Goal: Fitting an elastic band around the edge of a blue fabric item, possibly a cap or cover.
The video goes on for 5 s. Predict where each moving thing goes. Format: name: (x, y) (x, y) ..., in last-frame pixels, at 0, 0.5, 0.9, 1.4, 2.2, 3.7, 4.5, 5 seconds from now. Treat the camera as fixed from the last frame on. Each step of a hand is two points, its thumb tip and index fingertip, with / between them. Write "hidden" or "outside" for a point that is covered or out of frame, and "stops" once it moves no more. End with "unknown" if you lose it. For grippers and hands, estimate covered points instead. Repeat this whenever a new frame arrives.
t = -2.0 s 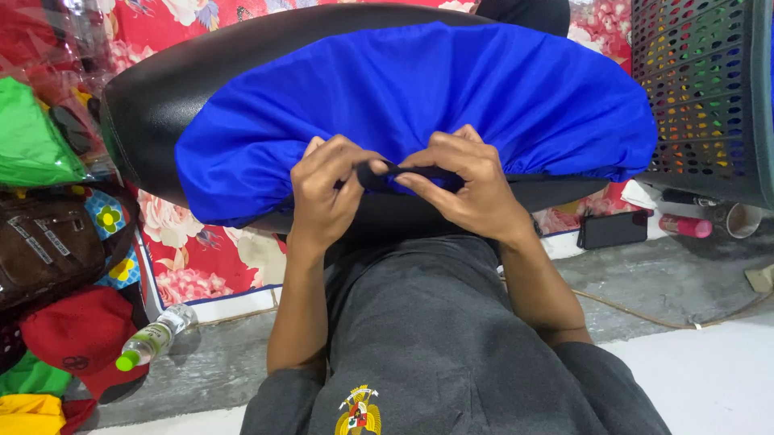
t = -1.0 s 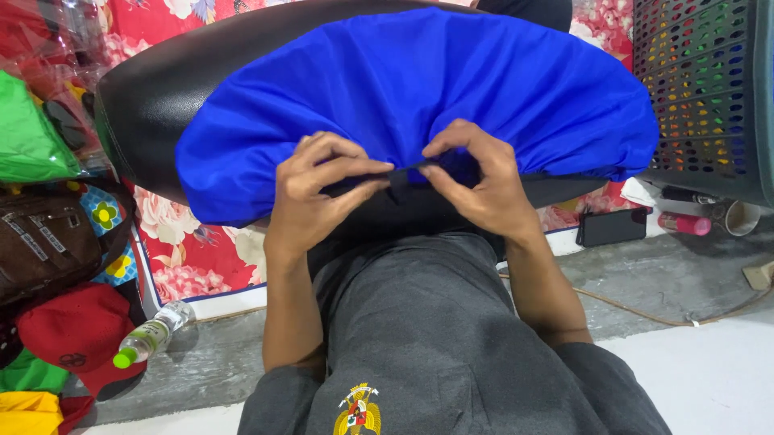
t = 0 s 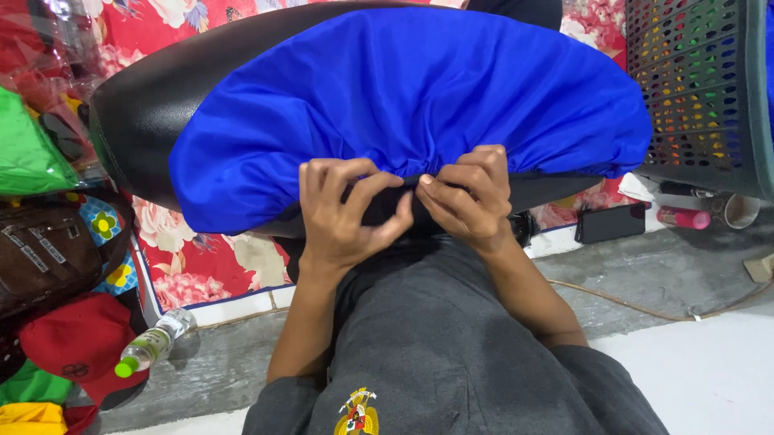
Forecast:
blue fabric seat cover with black elastic edge: (405, 99) (419, 98) (423, 100) (425, 106) (417, 107) (422, 104) (442, 108) (414, 118)
left hand: (404, 187)/(398, 177) (364, 162)/(375, 178) (347, 168)/(360, 183) (322, 172)/(335, 188) (341, 151)/(343, 171) (352, 172)/(356, 185) (414, 157)/(414, 173) (346, 179)/(355, 194)
right hand: (420, 168)/(424, 181) (454, 151)/(454, 167) (498, 150)/(499, 163) (525, 153)/(520, 167) (505, 137)/(500, 159) (498, 156)/(495, 172) (519, 153)/(513, 167) (524, 176)/(517, 182)

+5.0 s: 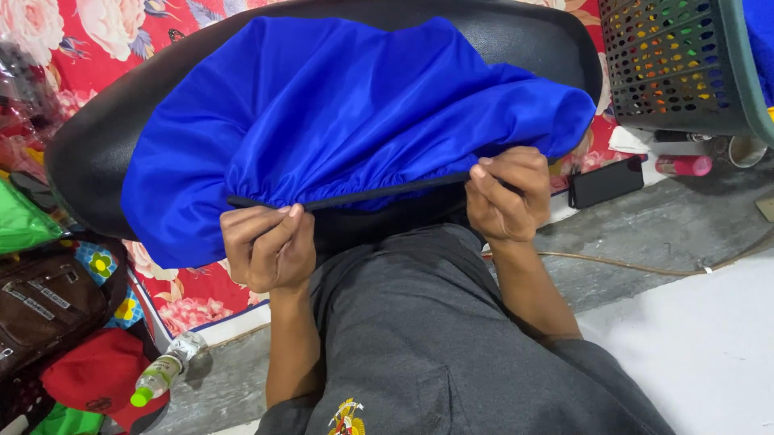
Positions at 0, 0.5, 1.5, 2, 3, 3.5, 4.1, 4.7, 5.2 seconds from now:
blue fabric seat cover with black elastic edge: (345, 121) (339, 124) (331, 125) (329, 123) (334, 123) (327, 127) (330, 132) (308, 131) (309, 133)
left hand: (289, 196)/(300, 210) (265, 195)/(275, 211) (284, 169)/(292, 190) (336, 196)/(330, 189) (400, 169)/(402, 185) (350, 185)/(348, 197) (315, 199)/(319, 212) (340, 182)/(341, 181) (315, 177)/(316, 176)
right hand: (474, 162)/(467, 170) (510, 149)/(501, 158) (484, 129)/(500, 168) (450, 162)/(437, 155) (440, 156)/(442, 172) (470, 142)/(468, 151) (530, 155)/(517, 159) (467, 144)/(463, 152) (489, 128)/(484, 155)

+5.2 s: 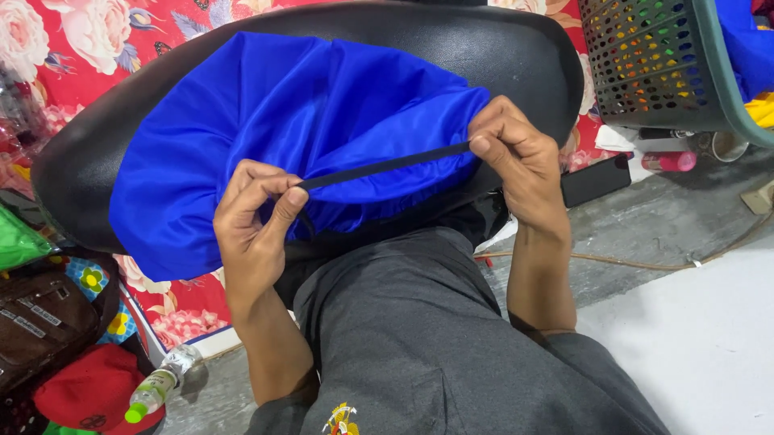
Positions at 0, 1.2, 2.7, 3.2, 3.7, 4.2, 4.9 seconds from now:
blue fabric seat cover with black elastic edge: (295, 143) (284, 135) (296, 144) (286, 156) (298, 153) (281, 137) (287, 140)
left hand: (302, 186)/(304, 185) (390, 165)/(388, 187) (200, 206)/(199, 232) (332, 218)/(334, 201) (236, 176)/(243, 192) (326, 173)/(320, 163) (352, 210)/(304, 179)
right hand: (472, 132)/(469, 158) (460, 161)/(466, 174) (496, 134)/(486, 141) (437, 209)/(427, 190) (488, 130)/(495, 162) (452, 154)/(450, 162) (464, 134)/(465, 154)

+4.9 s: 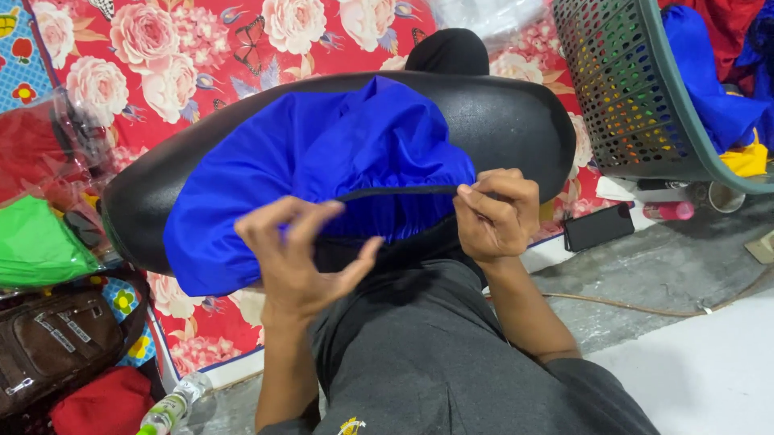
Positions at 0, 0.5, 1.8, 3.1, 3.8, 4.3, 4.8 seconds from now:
blue fabric seat cover with black elastic edge: (321, 175) (314, 173) (362, 179) (349, 179) (352, 176) (351, 173) (396, 165)
left hand: (369, 232)/(334, 200) (370, 195)/(375, 209) (282, 224)/(290, 237) (340, 221)/(343, 216) (393, 257)/(360, 254) (377, 215)/(378, 228) (292, 248)/(286, 269)
right hand: (462, 175)/(463, 191) (444, 185)/(446, 195) (489, 173)/(482, 176) (444, 191)/(444, 182) (454, 194)/(457, 218) (448, 190)/(442, 196) (506, 211)/(502, 213)

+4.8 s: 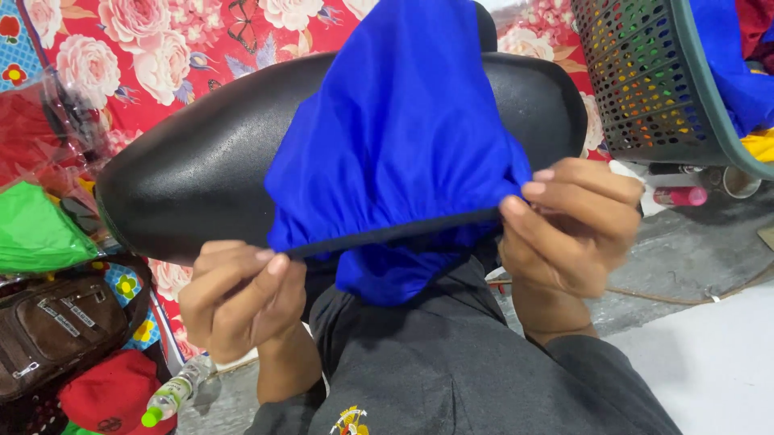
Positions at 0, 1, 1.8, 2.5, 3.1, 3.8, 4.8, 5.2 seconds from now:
blue fabric seat cover with black elastic edge: (397, 155) (384, 164) (386, 172) (383, 167) (377, 157) (372, 144) (384, 133) (384, 134)
left hand: (288, 242)/(281, 264) (249, 217)/(264, 232) (297, 199)/(308, 220) (341, 216)/(337, 213) (339, 220)/(302, 206) (342, 165)/(342, 176) (332, 174)/(329, 185) (323, 200)/(331, 210)
right hand: (515, 205)/(511, 207) (510, 163)/(505, 170) (476, 157)/(470, 184) (447, 183)/(445, 180) (437, 177)/(446, 192) (487, 170)/(479, 177) (443, 164)/(430, 171) (482, 162)/(474, 170)

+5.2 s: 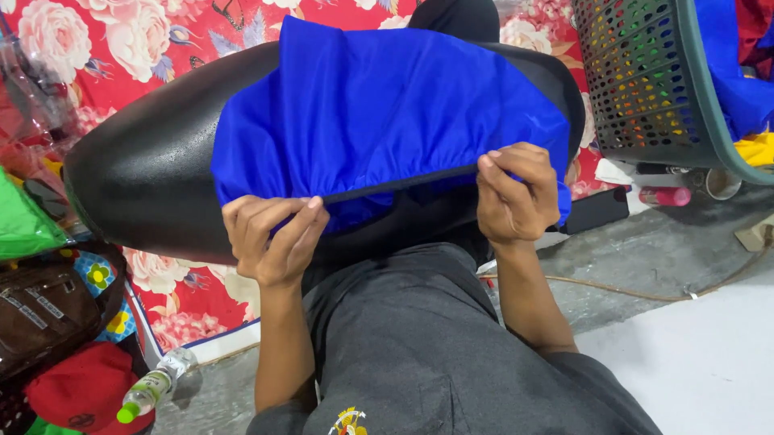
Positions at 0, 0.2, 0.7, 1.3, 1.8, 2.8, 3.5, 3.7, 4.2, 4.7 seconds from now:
left hand: (316, 187)/(325, 198) (305, 191)/(316, 200) (326, 180)/(330, 178) (276, 138)/(293, 167) (340, 136)/(345, 142) (385, 146)/(393, 153) (362, 135)/(381, 165) (378, 143)/(386, 160) (332, 148)/(348, 158) (408, 162)/(414, 166)
right hand: (486, 153)/(478, 161) (502, 150)/(495, 157) (478, 145)/(477, 157) (492, 122)/(489, 140) (461, 126)/(463, 151) (460, 137)/(461, 162) (457, 136)/(461, 164) (460, 136)/(461, 161) (468, 142)/(459, 152) (491, 153)/(481, 157)

